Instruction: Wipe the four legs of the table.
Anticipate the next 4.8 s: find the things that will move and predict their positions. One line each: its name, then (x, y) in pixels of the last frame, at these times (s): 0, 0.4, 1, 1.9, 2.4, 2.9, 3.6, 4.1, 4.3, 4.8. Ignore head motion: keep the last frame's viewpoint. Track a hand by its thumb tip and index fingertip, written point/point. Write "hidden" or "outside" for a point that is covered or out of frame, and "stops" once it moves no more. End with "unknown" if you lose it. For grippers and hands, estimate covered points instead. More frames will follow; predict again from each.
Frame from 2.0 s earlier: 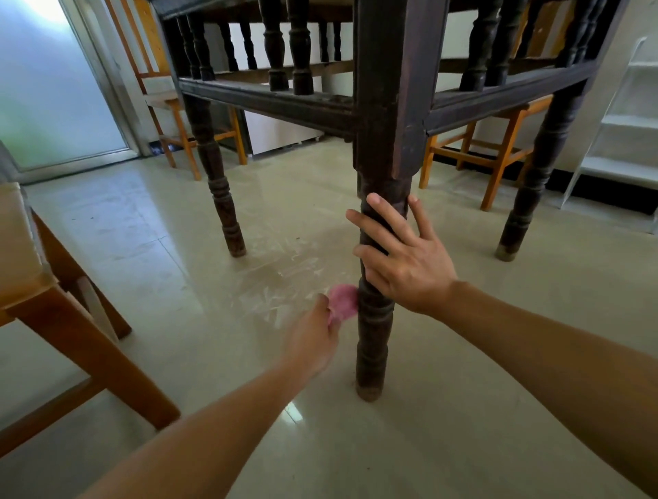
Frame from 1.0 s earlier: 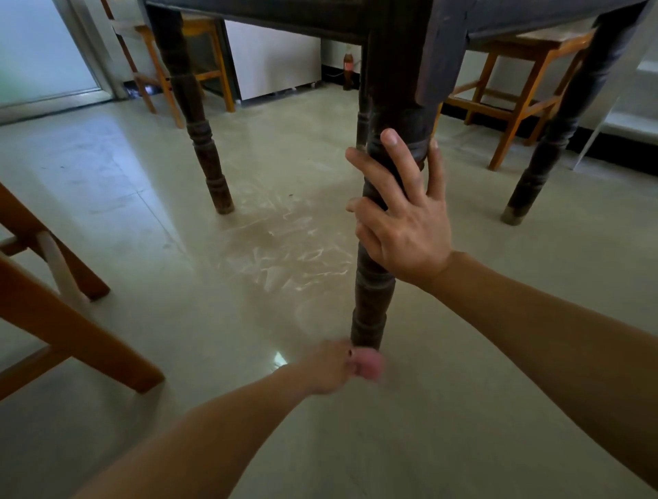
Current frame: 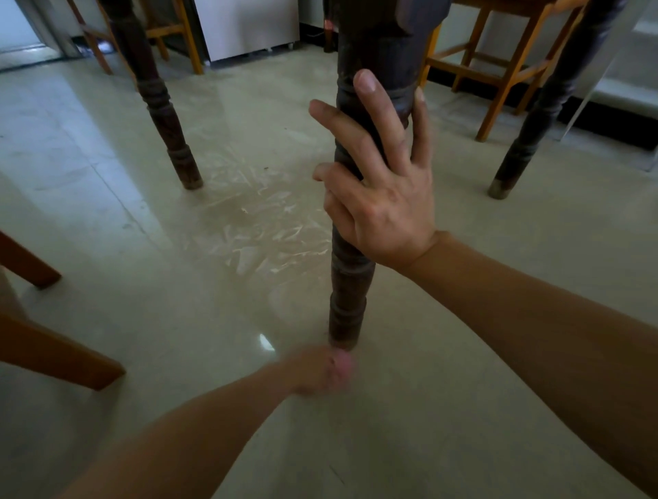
pink cleaning cloth: (340, 365) (321, 342) (290, 402) hidden hidden hidden outside outside outside outside
left hand: (336, 375)/(332, 369) (329, 359)/(314, 354) (281, 412)/(265, 404) unknown
right hand: (335, 164)/(334, 178) (338, 165)/(334, 177) (341, 192)/(339, 178) unknown

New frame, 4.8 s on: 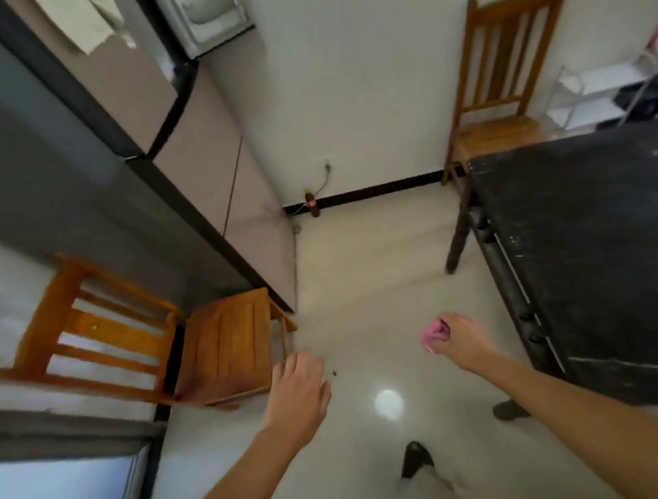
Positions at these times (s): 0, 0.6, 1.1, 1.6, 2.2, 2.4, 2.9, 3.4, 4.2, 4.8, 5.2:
pink cleaning cloth: (435, 333) (509, 438) (492, 473) (539, 442) (536, 424) (560, 443) (547, 419) (573, 434) (549, 434) (540, 430) (540, 427)
left hand: (327, 385)/(320, 374) (419, 369)/(423, 359) (510, 409)/(520, 389) (543, 394)/(552, 372) (541, 387)/(551, 372) (542, 387)/(550, 370) (541, 386)/(550, 369) (541, 388)/(549, 371) (529, 395)/(543, 383) (523, 412)/(543, 412) (521, 413)/(541, 415)
right hand: (433, 342)/(434, 342) (503, 427)/(506, 428) (498, 473)/(491, 468) (544, 439)/(550, 432) (539, 420)/(537, 419) (563, 440)/(565, 440) (548, 421)/(557, 414) (576, 435)/(596, 437) (559, 433)/(555, 430) (543, 429)/(545, 430) (547, 427)/(547, 426)

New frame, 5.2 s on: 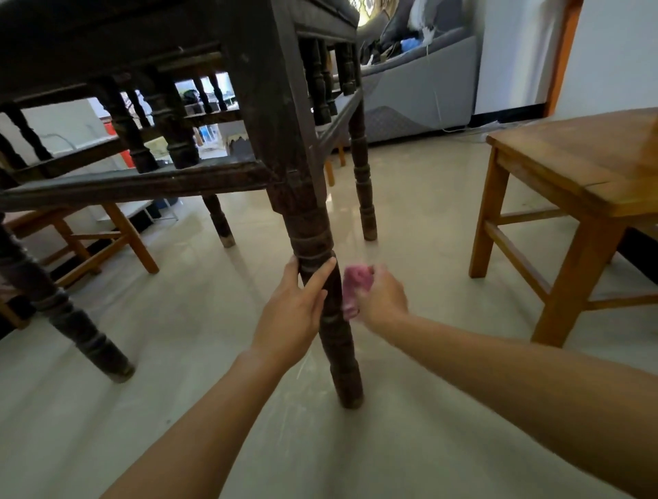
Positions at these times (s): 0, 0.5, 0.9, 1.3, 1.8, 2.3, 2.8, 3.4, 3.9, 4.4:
pink cleaning cloth: (356, 287) (348, 315) (358, 313) (374, 313) (372, 330) (357, 325) (356, 344) (363, 391) (382, 357) (372, 371)
left hand: (325, 289)/(330, 253) (326, 297)/(330, 253) (328, 302)/(327, 254) (326, 305)/(326, 256) (325, 306)/(326, 257) (323, 307)/(329, 256) (323, 307)/(327, 256) (321, 307)/(327, 256) (327, 342)/(335, 297) (329, 347)/(339, 308)
right hand: (356, 273)/(354, 276) (347, 306)/(343, 300) (361, 305)/(351, 310) (366, 307)/(369, 304) (368, 323)/(369, 320) (354, 338)/(352, 315) (354, 331)/(351, 328) (360, 383)/(354, 388) (383, 356)/(380, 350) (371, 379)/(368, 375)

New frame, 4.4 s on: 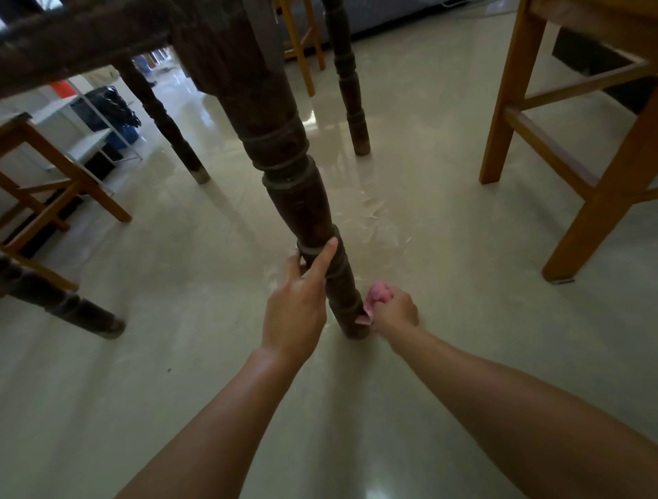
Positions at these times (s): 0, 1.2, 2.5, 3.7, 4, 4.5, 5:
pink cleaning cloth: (375, 300) (288, 315) (270, 174) (243, 165) (280, 207) (274, 231) (260, 186)
left hand: (323, 283)/(329, 236) (265, 280)/(283, 269) (266, 173)/(277, 163) (244, 163)/(246, 151) (272, 217)/(277, 197) (272, 221)/(285, 218) (288, 200)/(272, 161)
right hand: (375, 309)/(371, 306) (293, 307)/(290, 281) (318, 115)/(280, 37) (310, 92)/(282, 47) (307, 95)/(284, 41) (303, 97)/(287, 43) (302, 94)/(289, 41)

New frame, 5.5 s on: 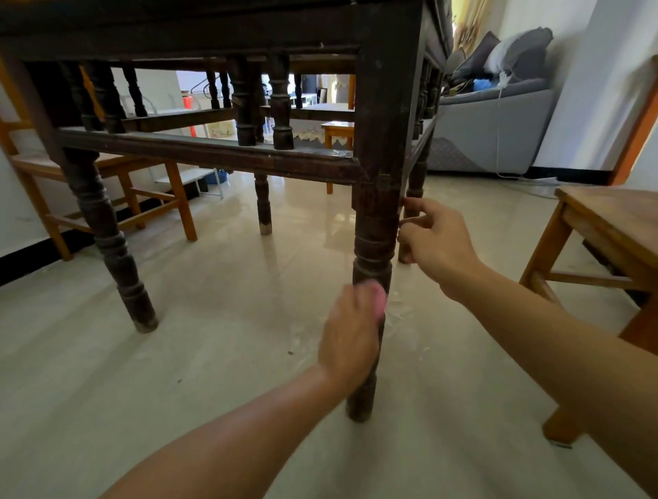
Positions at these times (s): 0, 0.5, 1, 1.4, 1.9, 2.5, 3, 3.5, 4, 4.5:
pink cleaning cloth: (375, 299) (384, 377) (350, 345) (355, 360) (337, 336) (371, 421) (335, 397) (331, 393) (318, 392) (204, 471)
left hand: (377, 317)/(381, 296) (383, 373)/(386, 366) (347, 342)/(351, 344) (350, 356)/(353, 357) (334, 341)/(343, 337) (373, 415)/(372, 414) (328, 404)/(332, 399) (339, 396)/(340, 399) (330, 397)/(324, 394) (182, 497)/(218, 468)
right hand: (402, 227)/(405, 195) (376, 261)/(398, 198) (361, 276)/(355, 268) (355, 267)/(353, 265) (350, 261)/(350, 266) (350, 259)/(349, 267) (351, 257)/(350, 268) (352, 257)/(351, 271) (351, 260)/(351, 268) (379, 355)/(363, 331)

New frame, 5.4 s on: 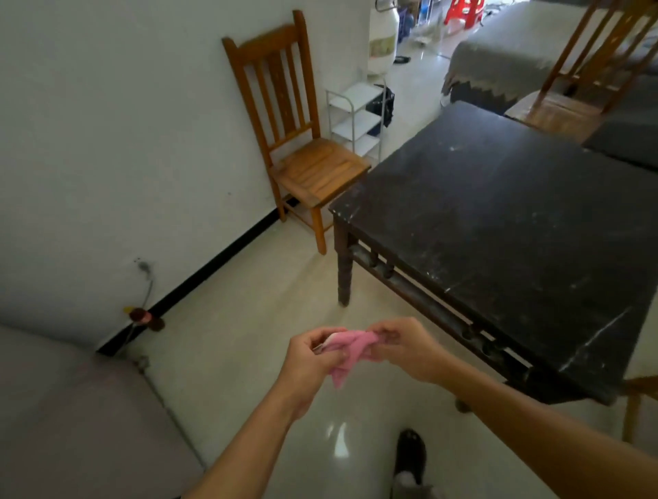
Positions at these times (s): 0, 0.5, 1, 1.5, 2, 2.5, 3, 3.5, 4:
pink cleaning cloth: (347, 350) (298, 188) (281, 154) (326, 146) (298, 179) (300, 249) (341, 264) (329, 271) (349, 269)
left hand: (351, 357)/(351, 335) (273, 210)/(269, 192) (216, 160)/(218, 154) (289, 122)/(297, 118) (297, 144)/(304, 146) (307, 206)/(320, 208) (341, 234)/(358, 229) stops
right hand: (363, 354)/(362, 346) (313, 178)/(314, 177) (287, 148)/(292, 149) (328, 144)/(332, 146) (299, 177)/(306, 182) (302, 252)/(303, 256) (346, 262)/(348, 261) (334, 267)/(334, 265) (344, 266)/(352, 265)

